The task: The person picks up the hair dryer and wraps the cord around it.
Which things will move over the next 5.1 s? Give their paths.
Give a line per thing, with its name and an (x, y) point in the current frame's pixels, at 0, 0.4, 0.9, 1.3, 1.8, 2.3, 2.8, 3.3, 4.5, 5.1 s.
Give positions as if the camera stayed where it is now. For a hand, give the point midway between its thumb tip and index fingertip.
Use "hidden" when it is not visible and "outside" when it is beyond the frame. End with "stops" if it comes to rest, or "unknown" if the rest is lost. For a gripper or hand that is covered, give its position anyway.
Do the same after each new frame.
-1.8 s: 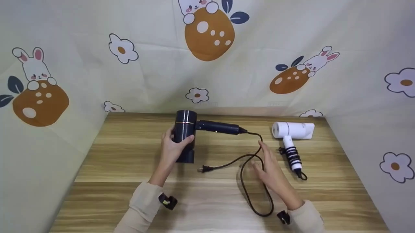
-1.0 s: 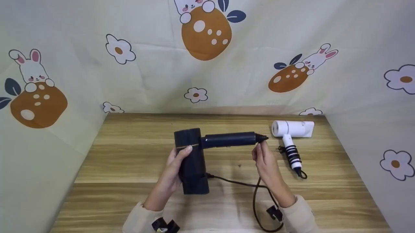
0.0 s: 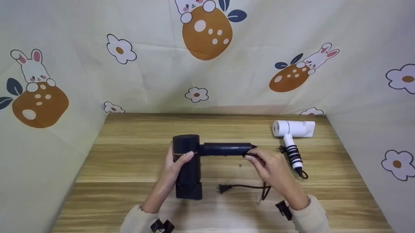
black hair dryer with cord: (196, 157) (196, 161) (198, 164) (192, 154) (192, 152) (196, 157) (197, 162) (198, 168) (193, 155) (190, 151)
left hand: (185, 148) (187, 152) (187, 156) (181, 150) (179, 145) (187, 149) (190, 150) (190, 155) (183, 149) (178, 143)
right hand: (245, 158) (249, 153) (249, 152) (240, 158) (240, 162) (244, 160) (245, 163) (247, 165) (238, 163) (233, 167)

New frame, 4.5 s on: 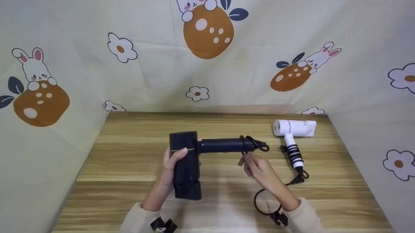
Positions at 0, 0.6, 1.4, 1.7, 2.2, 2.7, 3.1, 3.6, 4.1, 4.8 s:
black hair dryer with cord: (194, 154) (190, 150) (198, 158) (201, 161) (201, 163) (199, 164) (197, 159) (195, 152) (192, 151) (200, 157)
left hand: (184, 148) (179, 142) (190, 149) (193, 149) (191, 151) (190, 156) (188, 152) (183, 146) (181, 145) (192, 149)
right hand: (239, 162) (234, 166) (251, 154) (253, 149) (253, 150) (248, 150) (245, 159) (230, 161) (231, 168) (248, 159)

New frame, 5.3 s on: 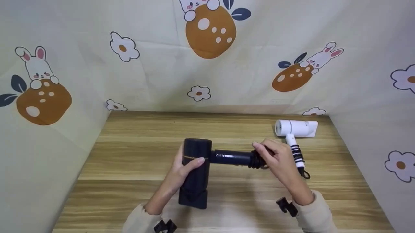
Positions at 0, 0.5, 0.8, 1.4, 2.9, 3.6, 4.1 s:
black hair dryer with cord: (205, 163) (206, 166) (205, 167) (201, 158) (200, 155) (205, 160) (205, 162)
left hand: (197, 152) (199, 154) (197, 154) (192, 152) (189, 146) (197, 150) (197, 151)

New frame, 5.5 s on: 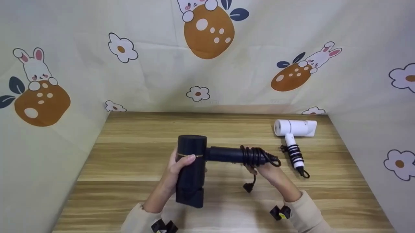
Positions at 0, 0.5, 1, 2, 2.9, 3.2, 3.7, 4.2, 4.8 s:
black hair dryer with cord: (200, 161) (198, 155) (196, 155) (209, 169) (204, 165) (201, 159) (201, 159) (207, 164) (210, 172)
left hand: (191, 153) (187, 147) (187, 147) (201, 156) (195, 157) (192, 152) (192, 150) (199, 153) (206, 158)

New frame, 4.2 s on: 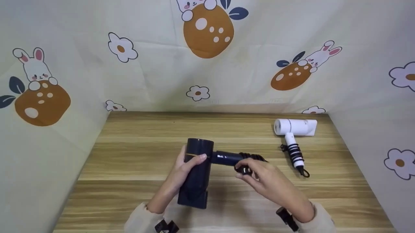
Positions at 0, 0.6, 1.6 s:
black hair dryer with cord: (206, 164) (210, 172) hidden
left hand: (198, 152) (206, 157) unknown

